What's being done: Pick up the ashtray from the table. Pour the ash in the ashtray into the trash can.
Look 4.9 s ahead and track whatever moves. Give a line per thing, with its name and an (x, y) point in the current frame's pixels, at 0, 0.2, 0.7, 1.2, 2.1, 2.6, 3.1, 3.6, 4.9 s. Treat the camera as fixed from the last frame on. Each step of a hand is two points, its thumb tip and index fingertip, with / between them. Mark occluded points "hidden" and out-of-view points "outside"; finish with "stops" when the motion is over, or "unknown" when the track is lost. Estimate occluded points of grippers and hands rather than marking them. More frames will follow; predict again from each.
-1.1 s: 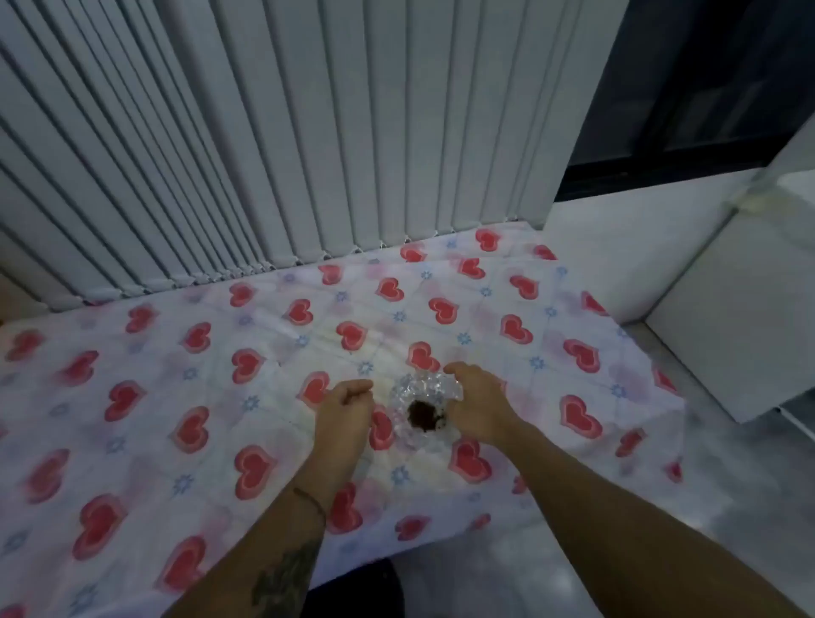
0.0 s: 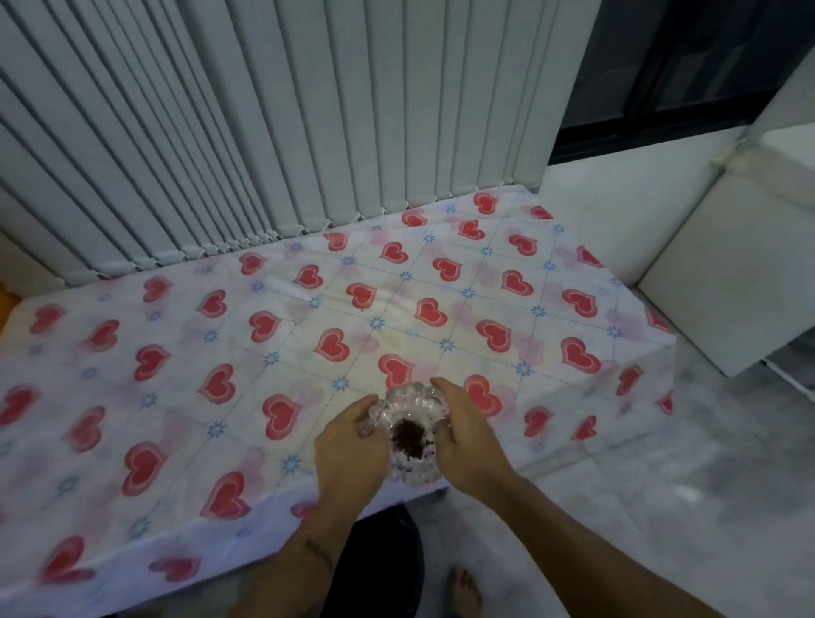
clear glass ashtray: (409, 432) (350, 520) outside outside (341, 573) (323, 585) (329, 584) (339, 581) (342, 585)
left hand: (376, 424)/(377, 396) (307, 512)/(318, 470) outside outside/(304, 600) (295, 591)/(291, 556) (294, 595)/(294, 555) (317, 585)/(313, 544) (321, 582)/(334, 567) (321, 589)/(333, 558)
right hand: (443, 424)/(434, 382) (400, 506)/(389, 450) outside/(302, 607) outside/(341, 592) (355, 572)/(348, 537) (342, 587)/(325, 567) (349, 588)/(333, 561) (355, 588)/(346, 557) (351, 591)/(348, 561)

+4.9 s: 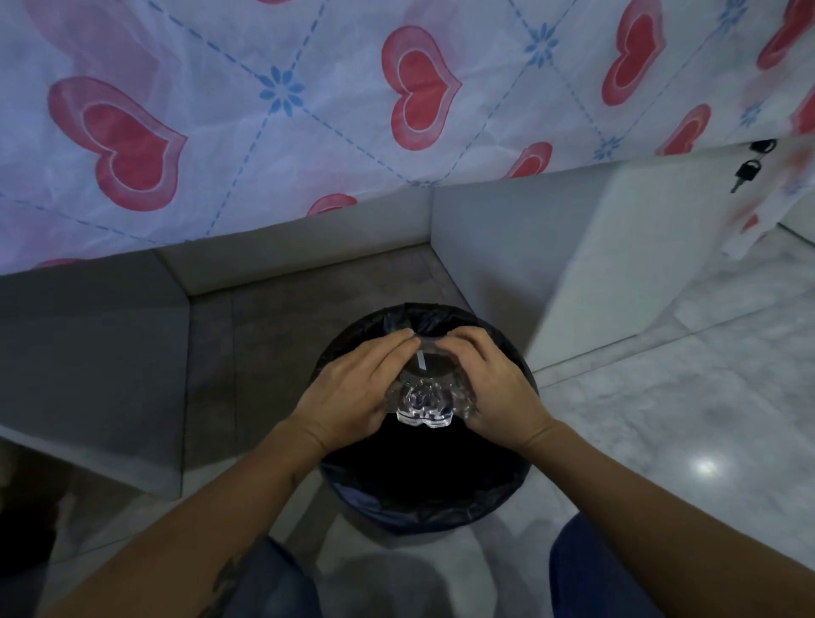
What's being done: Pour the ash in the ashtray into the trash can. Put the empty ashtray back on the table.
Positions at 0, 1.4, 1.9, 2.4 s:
clear glass ashtray: (428, 384) hidden outside outside

